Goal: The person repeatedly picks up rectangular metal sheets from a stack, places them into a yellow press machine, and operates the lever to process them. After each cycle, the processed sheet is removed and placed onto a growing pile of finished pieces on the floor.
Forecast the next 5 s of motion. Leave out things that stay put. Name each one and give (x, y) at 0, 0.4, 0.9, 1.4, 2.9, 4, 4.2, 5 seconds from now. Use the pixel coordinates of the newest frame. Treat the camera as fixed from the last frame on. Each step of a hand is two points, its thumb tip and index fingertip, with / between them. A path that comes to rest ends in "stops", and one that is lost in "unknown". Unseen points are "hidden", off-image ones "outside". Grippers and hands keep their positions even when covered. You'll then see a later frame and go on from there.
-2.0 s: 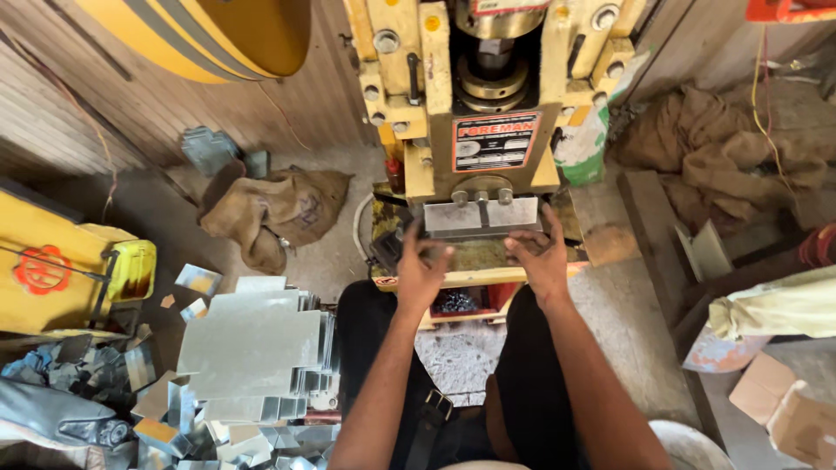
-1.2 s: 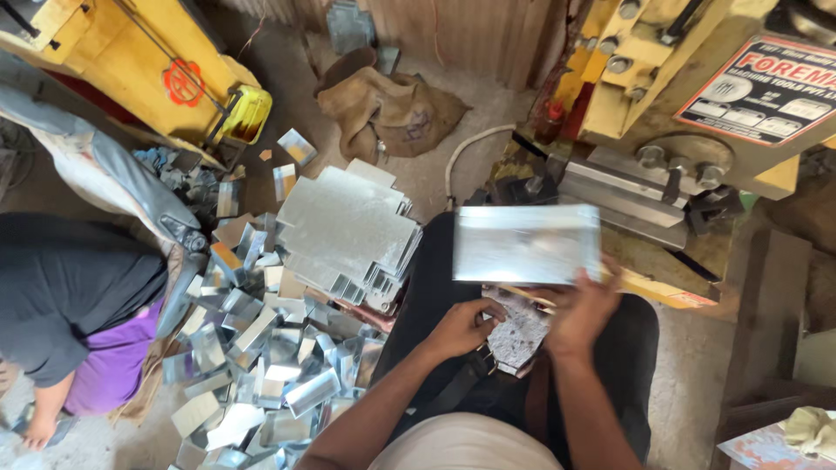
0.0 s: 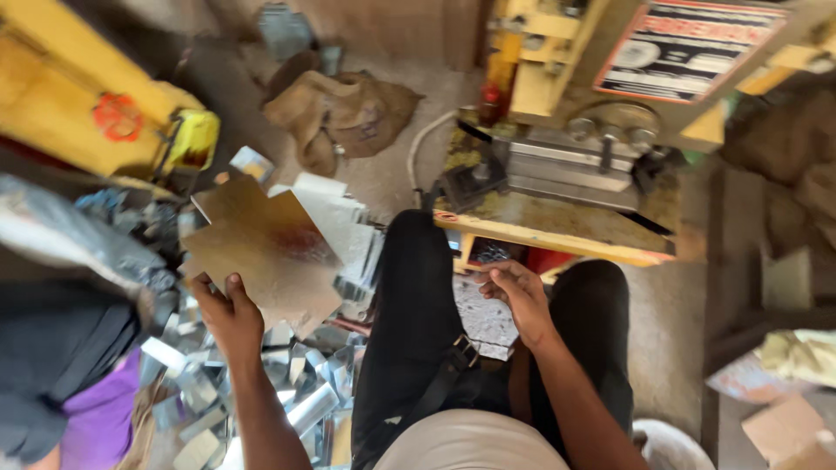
galvanized metal sheet: (261, 253) (497, 273) (555, 230) (559, 221) (547, 227) (562, 207) (568, 202) (557, 215)
left hand: (236, 279)/(215, 275) (448, 257)/(447, 247) (500, 250)/(505, 248) (481, 224)/(504, 235) (482, 223)/(496, 222) (464, 221)/(495, 225) (467, 218)/(501, 216) (508, 239)/(506, 221)
right hand: (496, 272)/(484, 270) (549, 326)/(545, 287) (610, 265)/(621, 242) (647, 245)/(618, 230) (619, 267)/(599, 258) (664, 260)/(610, 252) (662, 215)/(600, 220) (568, 256)/(556, 258)

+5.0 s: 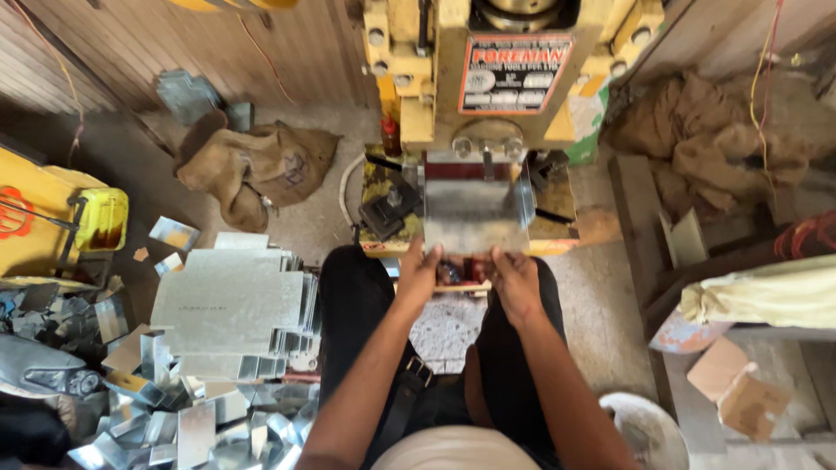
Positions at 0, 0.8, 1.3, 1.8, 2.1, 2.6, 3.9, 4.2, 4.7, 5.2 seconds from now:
galvanized metal sheet: (477, 213) (483, 184) (503, 262) (478, 194) (478, 186) (478, 189) (252, 324) (133, 371) stops
galvanized metal sheet: (226, 302) (226, 302) (226, 302) (226, 302) (226, 302) (226, 302) (226, 302) (226, 302) (216, 347) (429, 268)
left hand: (439, 243)/(435, 228) (476, 231)/(475, 234) (453, 254)/(466, 267) (442, 233)/(424, 207) (434, 224)/(423, 202) (433, 222)/(416, 202) (413, 309)/(415, 300) (274, 266)/(240, 252) (180, 375)/(177, 389) (384, 265)/(387, 257)
right hand: (496, 248)/(488, 252) (529, 248)/(518, 246) (593, 231)/(536, 217) (499, 231)/(534, 192) (504, 221)/(529, 186) (504, 220)/(527, 196) (371, 311)/(360, 303) (405, 284)/(395, 281) (433, 282)/(425, 281) (486, 295)/(481, 263)

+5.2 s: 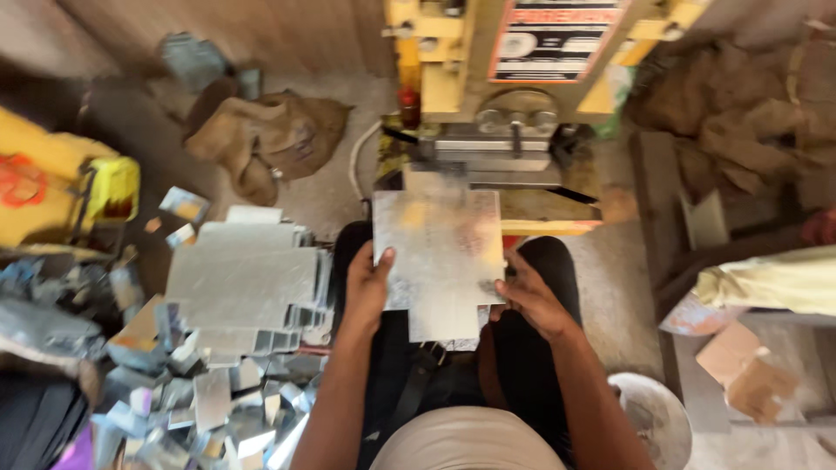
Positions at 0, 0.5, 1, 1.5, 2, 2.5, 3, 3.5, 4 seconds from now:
galvanized metal sheet: (438, 255) (490, 219) (495, 208) (496, 193) (509, 218) (493, 228) (493, 204) (511, 181) (535, 199)
left hand: (392, 250)/(396, 242) (450, 249)/(448, 243) (429, 221)/(449, 227) (413, 224)/(446, 226) (487, 256)/(467, 229) (443, 253)/(448, 243) (438, 241)/(446, 229) (417, 230)/(446, 231) (458, 235)/(474, 232)
right hand: (497, 284)/(492, 251) (545, 253)/(548, 229) (567, 228)/(555, 215) (599, 204)/(566, 193) (513, 329)/(493, 327) (544, 270)/(546, 241) (559, 233)/(555, 218) (602, 222)/(575, 206) (544, 239)/(553, 216)

